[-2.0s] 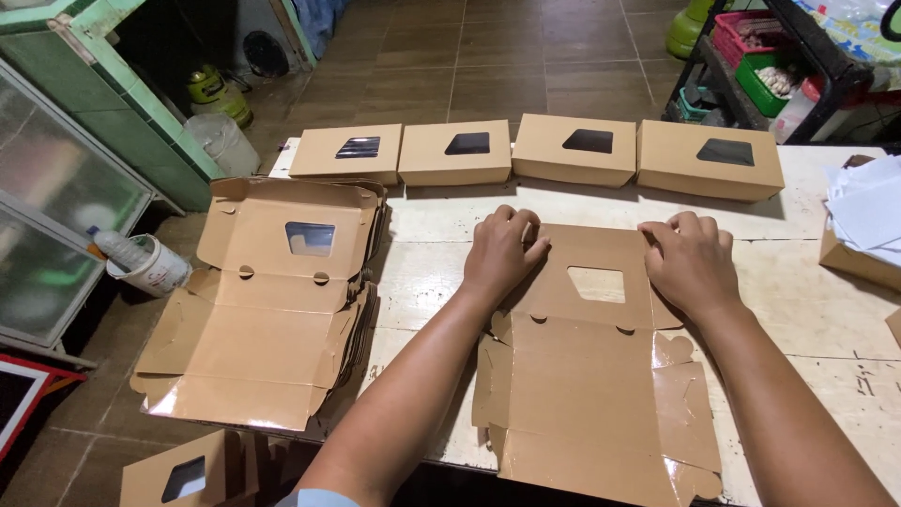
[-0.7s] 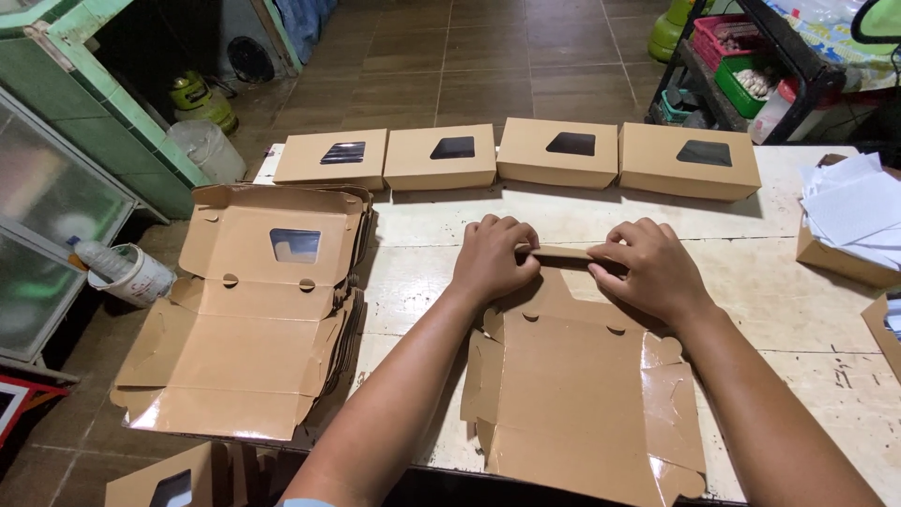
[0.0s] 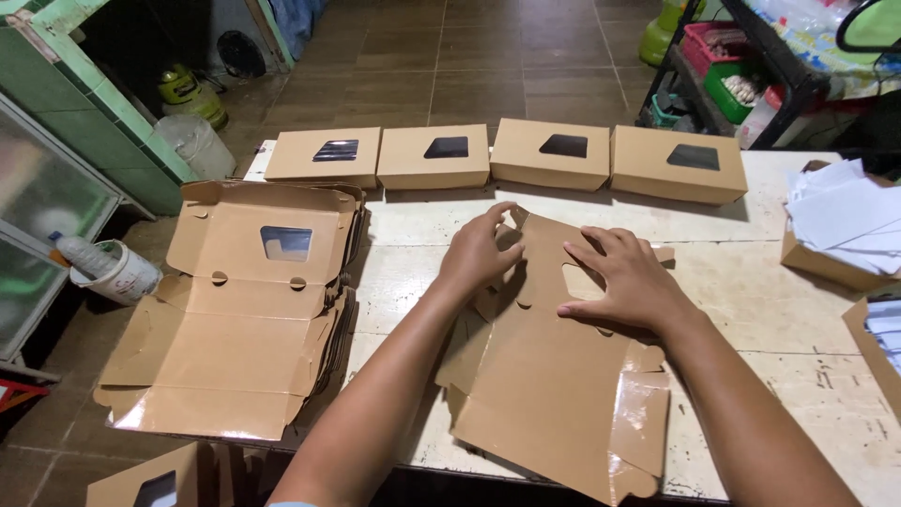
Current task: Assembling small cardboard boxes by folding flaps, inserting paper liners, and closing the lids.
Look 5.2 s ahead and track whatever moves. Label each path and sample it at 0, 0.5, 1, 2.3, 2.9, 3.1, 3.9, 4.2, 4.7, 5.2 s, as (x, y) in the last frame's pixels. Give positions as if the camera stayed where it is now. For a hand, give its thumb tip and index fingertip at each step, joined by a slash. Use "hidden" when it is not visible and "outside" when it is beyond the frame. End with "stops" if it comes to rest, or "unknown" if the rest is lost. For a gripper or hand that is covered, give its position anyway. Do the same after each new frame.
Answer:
brown cardboard box with window: (558, 355) (561, 352) (560, 349) (564, 327) (561, 319) (563, 318) (570, 310) (576, 312) (589, 311) (596, 308)
left hand: (524, 248)/(514, 207) (555, 326)/(557, 288) (554, 306)/(556, 283) (526, 279)/(531, 275) (533, 272)/(543, 251) (520, 262)/(534, 236) (519, 272)/(523, 257) (530, 288)/(532, 286) (519, 261)/(532, 231) (512, 250)/(510, 211)
right hand: (556, 316)/(568, 250) (558, 309)/(576, 247) (558, 321)/(565, 254) (555, 326)/(563, 258) (553, 323)/(573, 260) (553, 323)/(576, 260) (558, 308)/(596, 257) (556, 309)/(605, 263) (561, 313)/(553, 274) (560, 322)/(561, 274)

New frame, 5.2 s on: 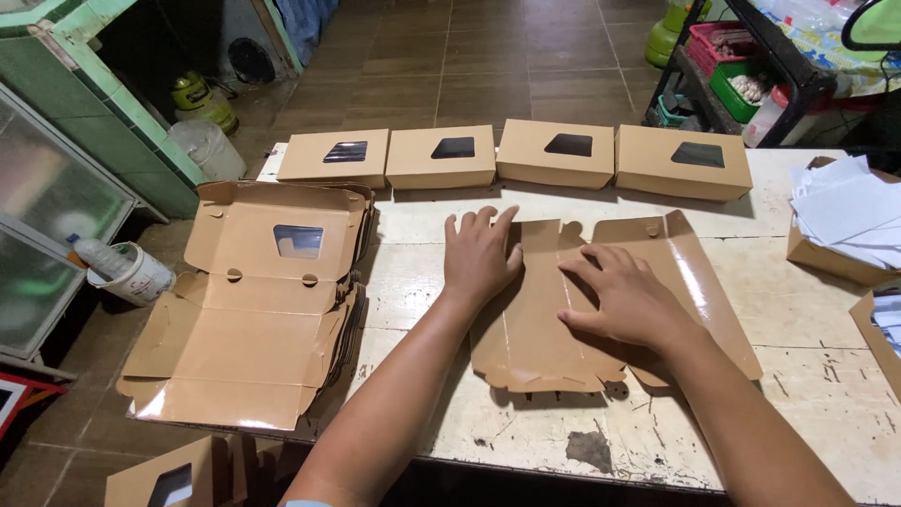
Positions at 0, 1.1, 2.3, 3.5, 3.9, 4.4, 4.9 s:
brown cardboard box with window: (598, 304) (618, 301) (624, 300) (630, 301) (645, 283) (656, 281) (595, 330)
left hand: (515, 248)/(513, 209) (508, 234)/(505, 213) (530, 264)/(539, 242) (545, 290)/(533, 204) (574, 275)/(523, 182) (598, 311)/(612, 238) (555, 320)/(612, 268)
right hand: (562, 317)/(563, 271) (560, 363)/(573, 262) (556, 363)/(561, 269) (592, 327)/(582, 263) (608, 283)/(612, 238) (592, 313)/(590, 278) (580, 360)/(594, 318)

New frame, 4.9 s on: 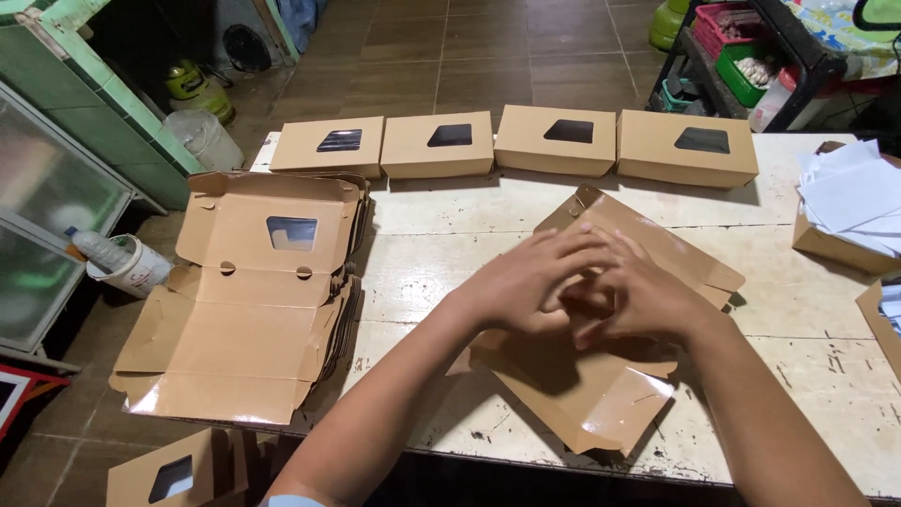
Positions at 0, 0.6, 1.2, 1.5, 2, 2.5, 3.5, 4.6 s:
brown cardboard box with window: (598, 324) (548, 323) (525, 302) (522, 290) (491, 231) (494, 233) (509, 242) (503, 241)
left hand: (558, 314)/(616, 261) (586, 367)/(566, 301) (582, 283)/(586, 221) (573, 255)/(580, 226) (557, 234)/(561, 212) (545, 235)/(549, 219) (575, 256)/(578, 250) (574, 252)/(582, 247)
right hand: (582, 354)/(597, 311) (622, 297)/(634, 296) (621, 266)/(610, 261) (625, 254)/(613, 246) (608, 247)/(589, 229) (633, 249)/(601, 227) (602, 253)/(597, 265) (589, 257)/(590, 260)

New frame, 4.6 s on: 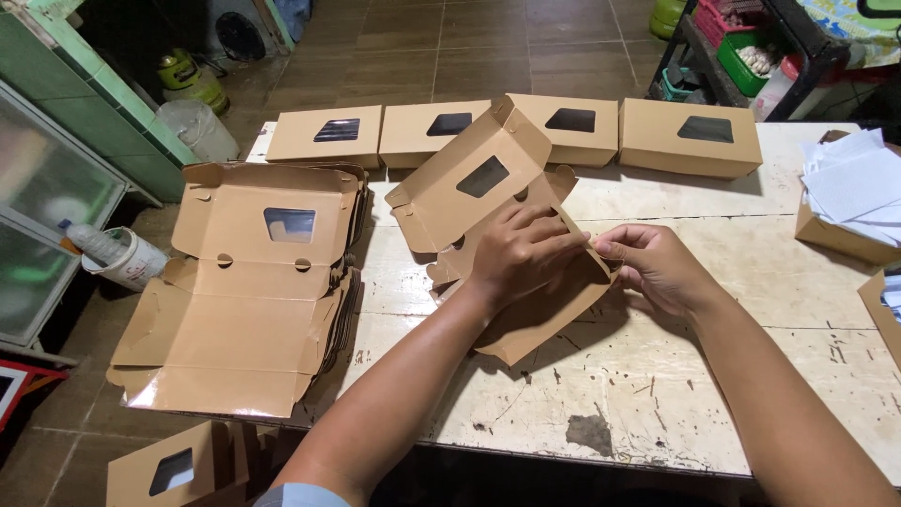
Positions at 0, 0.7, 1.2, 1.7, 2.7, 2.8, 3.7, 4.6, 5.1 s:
brown cardboard box with window: (504, 232) (489, 230) (485, 230) (480, 234) (520, 277) (521, 277) (504, 263) stops
left hand: (576, 243)/(584, 238) (562, 233)/(568, 221) (556, 234)/(563, 214) (559, 236)/(566, 222) (574, 398)/(553, 354) (574, 407)/(559, 362) (570, 335)/(574, 327) (574, 305)/(577, 309) (579, 305)/(580, 309)
right hand: (591, 248)/(591, 251) (602, 231)/(593, 230) (599, 227)/(571, 225) (591, 272)/(572, 217) (624, 232)/(627, 261) (627, 232)/(634, 263) (611, 333)/(604, 320) (595, 309)/(600, 316) (600, 319)/(625, 288)

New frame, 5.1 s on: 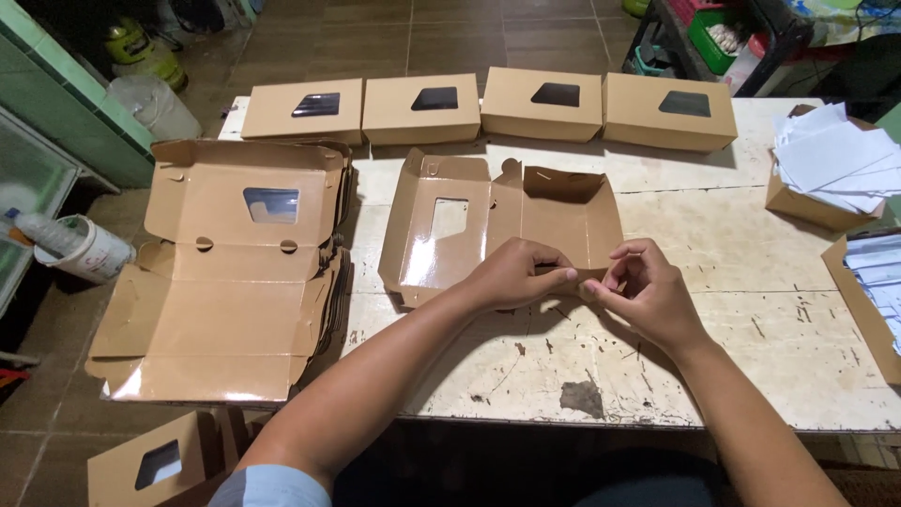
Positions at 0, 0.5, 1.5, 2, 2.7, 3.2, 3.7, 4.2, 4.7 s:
brown cardboard box with window: (501, 231) (500, 228) (499, 228) (500, 229) (562, 149) (596, 189) (587, 207) (609, 186) (649, 248)
left hand: (574, 275)/(573, 279) (568, 269)/(578, 261) (568, 264)/(579, 256) (577, 279)/(588, 268) (590, 322)/(572, 328) (536, 217)/(542, 189) (514, 196)/(518, 191) (537, 218)/(548, 193) (553, 243)/(564, 184)
right hand: (591, 288)/(615, 258) (596, 290)/(622, 248) (598, 282)/(615, 267) (596, 284)/(611, 261) (639, 260)/(656, 263) (548, 289)/(565, 290) (529, 250)/(532, 255) (551, 234)/(549, 241) (562, 233)/(563, 221)

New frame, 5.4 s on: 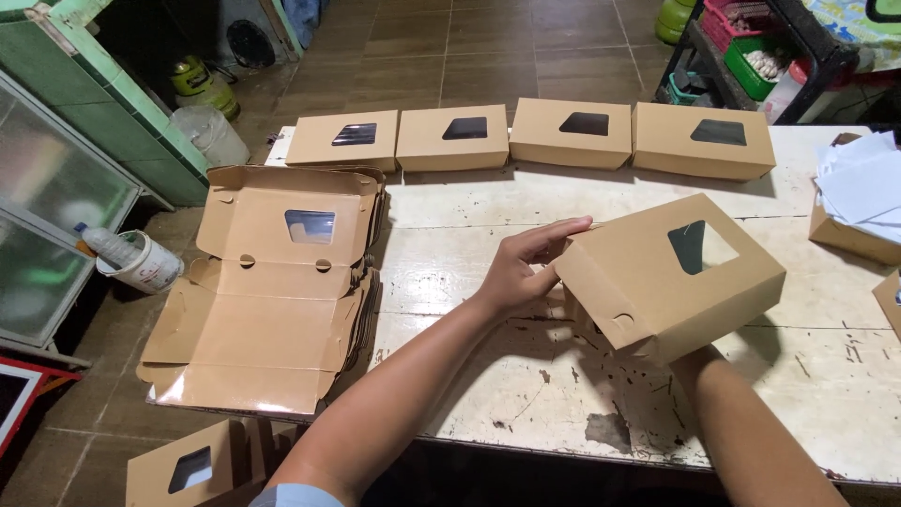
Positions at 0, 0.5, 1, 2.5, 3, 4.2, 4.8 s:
brown cardboard box with window: (669, 279) (666, 266) (651, 243) (572, 196) (575, 208) (585, 207) (588, 207)
left hand: (575, 256)/(585, 221) (574, 255)/(573, 219) (561, 239)/(568, 223) (635, 246)/(615, 236) (637, 267)/(619, 253) stops
right hand: (615, 281)/(619, 275) (568, 260)/(578, 259) (566, 259)/(580, 263) (649, 231)/(638, 223) (642, 247)/(637, 237) (646, 239)/(647, 240) (640, 247)/(638, 228)

